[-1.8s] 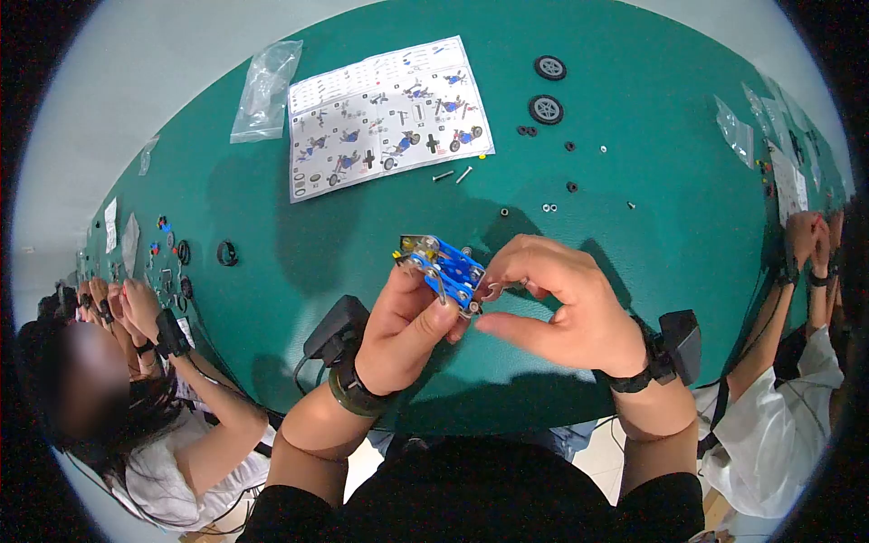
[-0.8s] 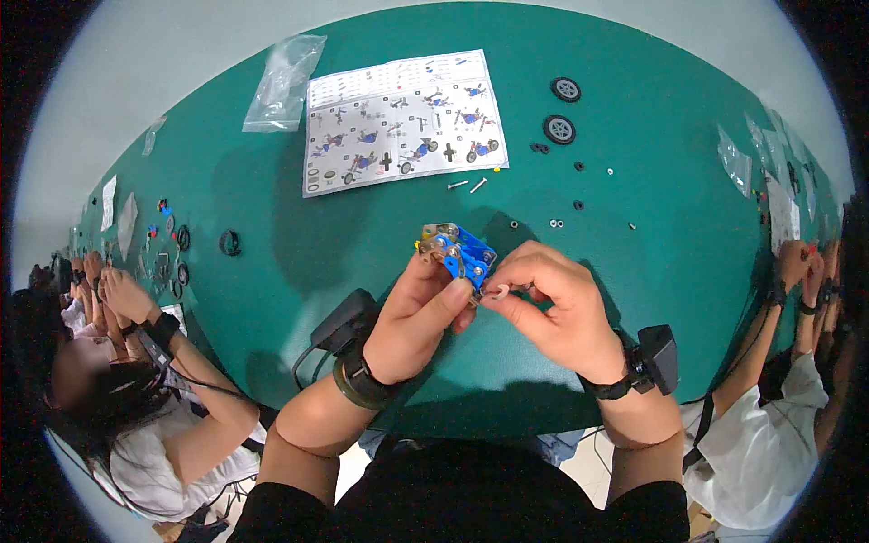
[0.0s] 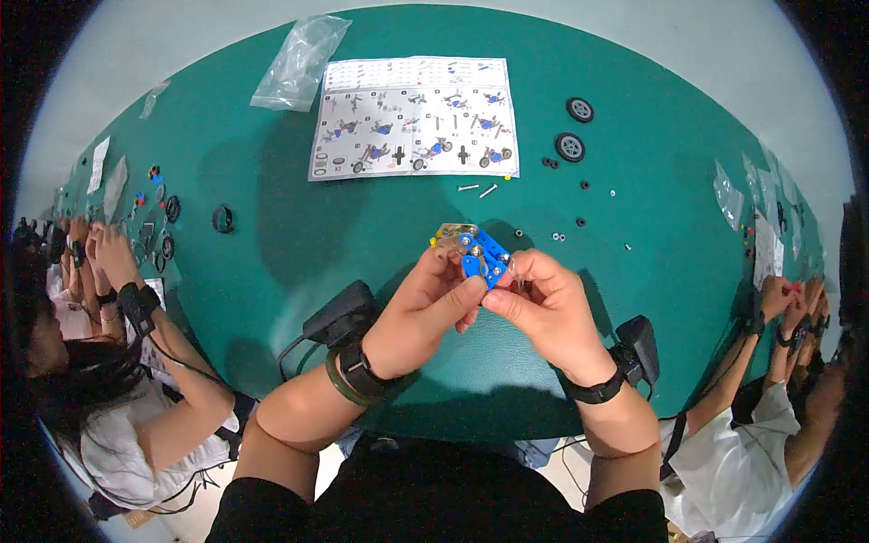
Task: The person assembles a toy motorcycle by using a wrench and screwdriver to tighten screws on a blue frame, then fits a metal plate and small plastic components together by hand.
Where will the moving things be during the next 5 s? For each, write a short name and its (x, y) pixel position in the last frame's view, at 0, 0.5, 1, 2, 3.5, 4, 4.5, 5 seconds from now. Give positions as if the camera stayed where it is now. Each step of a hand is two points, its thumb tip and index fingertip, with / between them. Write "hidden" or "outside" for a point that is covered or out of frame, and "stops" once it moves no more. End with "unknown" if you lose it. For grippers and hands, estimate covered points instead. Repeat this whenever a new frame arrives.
blue toy motorcycle frame: (475, 254) (469, 246) (459, 237) (451, 234) (475, 256) (507, 273) (474, 303) (473, 293)
small silver wrench: (515, 276) (516, 277) (523, 258) (541, 227) stops
small metal bracket: hidden hidden (473, 284) (473, 280) (514, 295) (546, 293) (517, 308) (516, 292)
left hand: (478, 283)/(484, 251) (474, 274)/(476, 248) (461, 264)/(468, 242) (442, 255)/(467, 236) (467, 290)/(505, 294) (448, 263)/(451, 237) (488, 318)/(505, 275) (487, 307)/(498, 274)
right hand: (486, 296)/(501, 287) (488, 295)/(495, 278) (514, 271)/(520, 261) (504, 286)/(504, 257) (502, 296)/(513, 275) (532, 296)/(543, 276) (499, 319)/(507, 292) (505, 303)/(510, 280)

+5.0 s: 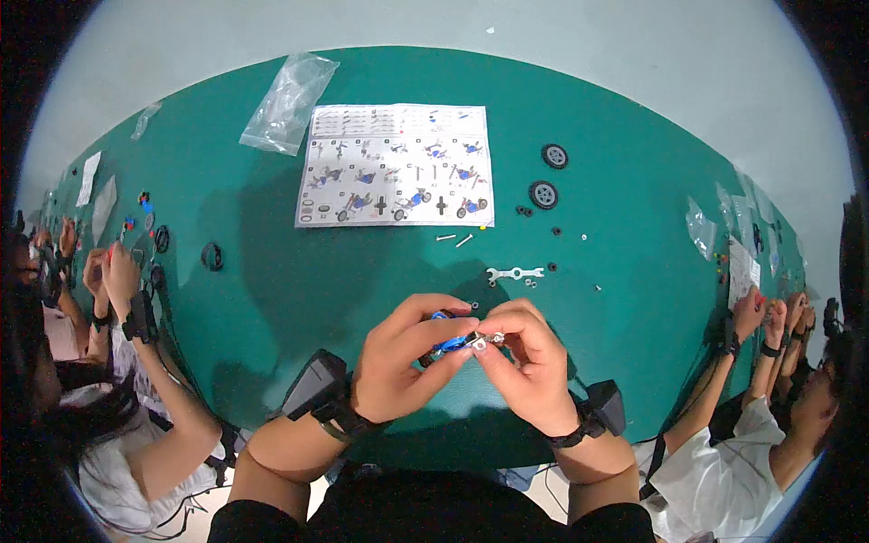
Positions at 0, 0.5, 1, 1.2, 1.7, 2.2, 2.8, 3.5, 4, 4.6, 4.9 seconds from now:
blue toy motorcycle frame: (449, 341) (445, 346) (439, 337) (439, 335) (440, 335) (441, 339) (436, 327) (371, 275) (380, 280) (380, 300) (381, 305)
small metal bracket: (489, 339) (481, 349) (479, 336) (477, 335) (475, 335) (480, 338) (477, 346) (470, 348) stops
left hand: (462, 353)/(471, 325) (466, 363)/(468, 337) (463, 347)/(465, 326) (462, 348)/(466, 326) (461, 346)/(467, 329) (462, 354)/(466, 328) (460, 357)/(465, 335) (391, 301)/(395, 284) (388, 300)/(391, 275) (382, 310)/(380, 286) (377, 314)/(380, 293)
right hand: (479, 349)/(483, 329) (475, 357)/(478, 342) (476, 351)/(477, 328) (476, 351)/(475, 326) (477, 349)/(474, 325) (477, 347)/(477, 327) (480, 350)/(485, 337) (472, 356)/(465, 339) stops

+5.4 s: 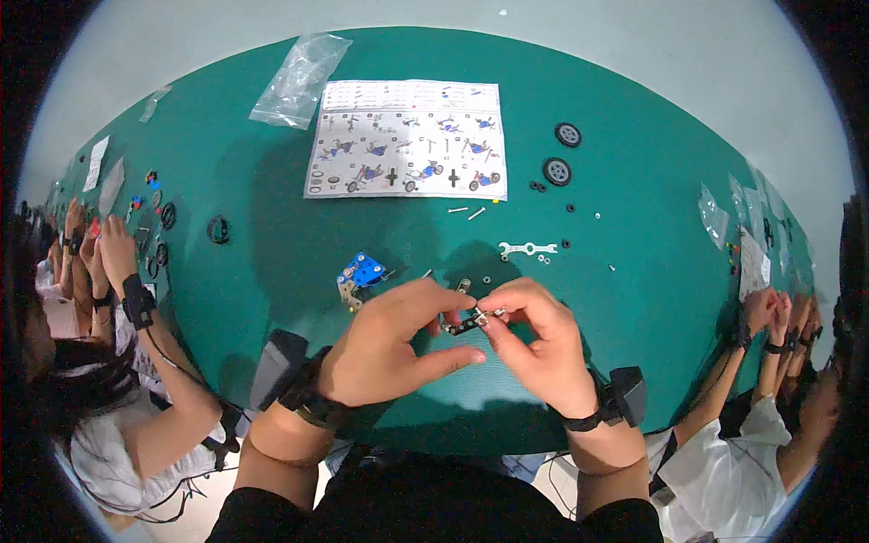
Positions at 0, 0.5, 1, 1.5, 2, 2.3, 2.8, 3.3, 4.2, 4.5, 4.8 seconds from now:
perforated metal strip: (464, 326) (477, 310) (471, 310) (473, 311) (475, 318) (464, 314) (466, 309) (438, 268) (391, 215) (395, 220) (405, 224)
small metal bracket: (489, 314) (489, 313) (485, 312) (486, 312) (487, 307) (490, 306) (497, 305) stops
left hand: (468, 350)/(466, 302) (468, 327)/(469, 298) (468, 326)/(469, 301) (471, 328)/(467, 307) (469, 327)/(473, 315) (460, 317)/(472, 310) (463, 320)/(467, 309) (406, 278)/(415, 259) (362, 231)/(370, 217) (371, 238)/(375, 216) (378, 240)/(387, 225)
right hand: (491, 323)/(488, 300) (491, 324)/(493, 303) (488, 321)/(487, 303) (489, 320)/(490, 301) (488, 322)/(491, 289) (490, 321)/(486, 299) (495, 320)/(495, 303) (535, 287)/(534, 274) (427, 342)/(432, 326) (404, 308)/(415, 291) (432, 313)/(439, 306)

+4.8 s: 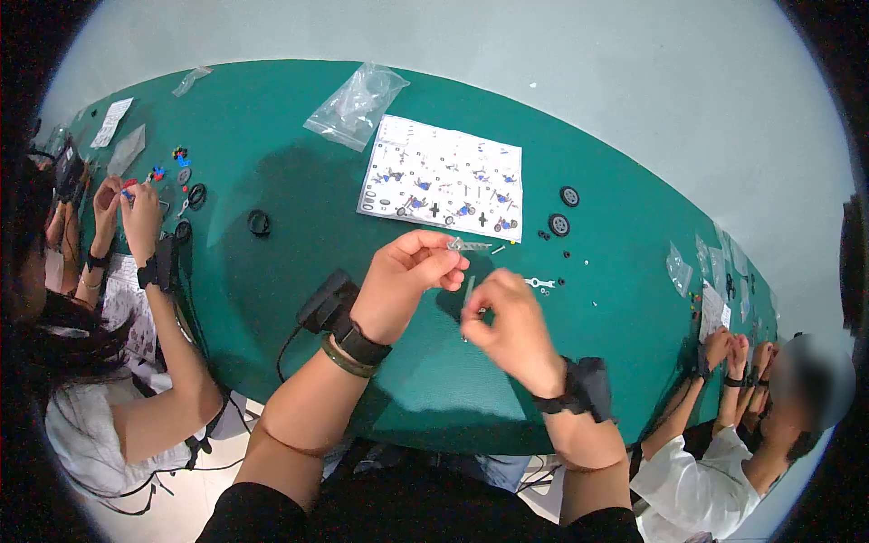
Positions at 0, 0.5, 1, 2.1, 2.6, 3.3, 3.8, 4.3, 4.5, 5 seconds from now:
L-shaped hex key screwdriver: (470, 289) (521, 313) (511, 336) (515, 333) (515, 343) (511, 341) (509, 326) (505, 329) (510, 332) (494, 336)
perforated metal strip: (470, 246) (513, 317) (512, 327) (506, 326) (514, 344) (510, 341) (511, 324) (506, 327) (504, 328) (502, 336)
left hand: (448, 254)/(453, 245) (496, 318)/(500, 312) (495, 330)/(500, 322) (496, 334)/(496, 325) (500, 339)/(501, 340) (498, 335)/(496, 337) (502, 319)/(500, 315) (495, 330)/(492, 317) (497, 332)/(494, 318) (495, 332)/(494, 324)
right hand: (471, 320)/(479, 314) (568, 300)/(563, 295) (556, 311)/(551, 310) (533, 317)/(528, 322) (537, 323)/(533, 327) (529, 331)/(530, 328) (528, 315)/(525, 318) (525, 319)/(525, 318) (524, 323)/(525, 322) (520, 329)/(522, 329)

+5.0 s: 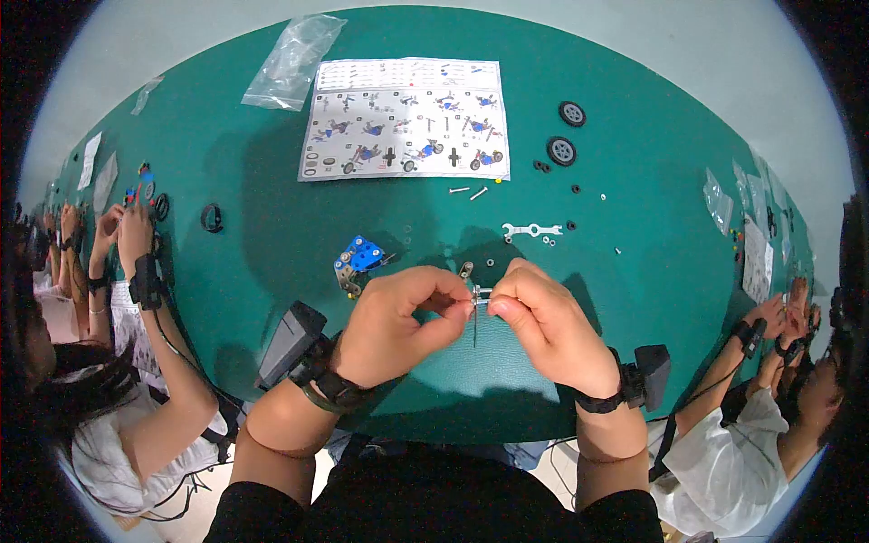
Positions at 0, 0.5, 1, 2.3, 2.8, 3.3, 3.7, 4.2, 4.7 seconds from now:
L-shaped hex key screwdriver: (489, 301) (486, 313) (498, 303) (495, 300) (504, 293) (495, 293) (492, 294) (491, 294) (507, 291)
right hand: (498, 309)/(504, 307) (502, 320)/(503, 310) (509, 301)/(510, 295) (506, 306)/(512, 305) (499, 301)/(506, 291) (510, 293)/(510, 304) (498, 303)/(503, 298) (498, 302)/(507, 291) (512, 292)/(511, 284)

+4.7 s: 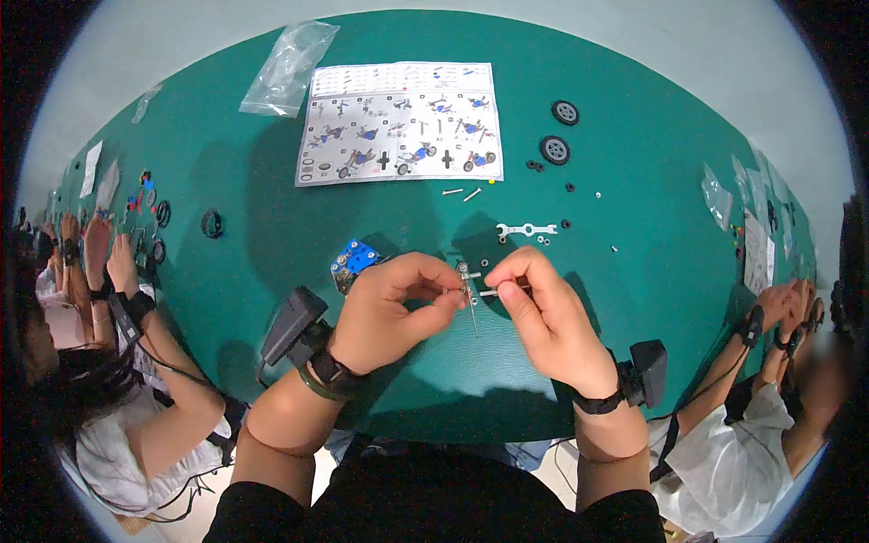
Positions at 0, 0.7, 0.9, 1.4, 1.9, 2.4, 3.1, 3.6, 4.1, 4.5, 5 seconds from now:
L-shaped hex key screwdriver: (500, 291) (504, 290) (502, 287) (484, 293) (493, 295) (489, 294) (493, 295) (490, 297) (498, 297) (496, 300) (513, 322)
perforated metal strip: (471, 305) (473, 312) (473, 310) (469, 309) (468, 311) (474, 310) (474, 312) (475, 313) (477, 314) (483, 315) (499, 342)
left hand: (455, 301)/(454, 288) (457, 308)/(458, 297) (457, 308)/(457, 295) (453, 310)/(453, 291) (458, 308)/(457, 292) (459, 307)/(457, 295) (460, 310)/(459, 295) (461, 311)/(458, 294) (461, 311)/(459, 296) (465, 315)/(463, 299) (477, 342)/(478, 330)
right hand: (504, 292)/(503, 284) (500, 293)/(516, 259) (503, 281)/(509, 262) (494, 292)/(497, 302) (496, 304)/(503, 296) (498, 298)/(500, 288) (492, 305)/(499, 294) (496, 300)/(499, 294) (488, 305)/(497, 297) (494, 307)/(499, 298) (513, 330)/(517, 320)

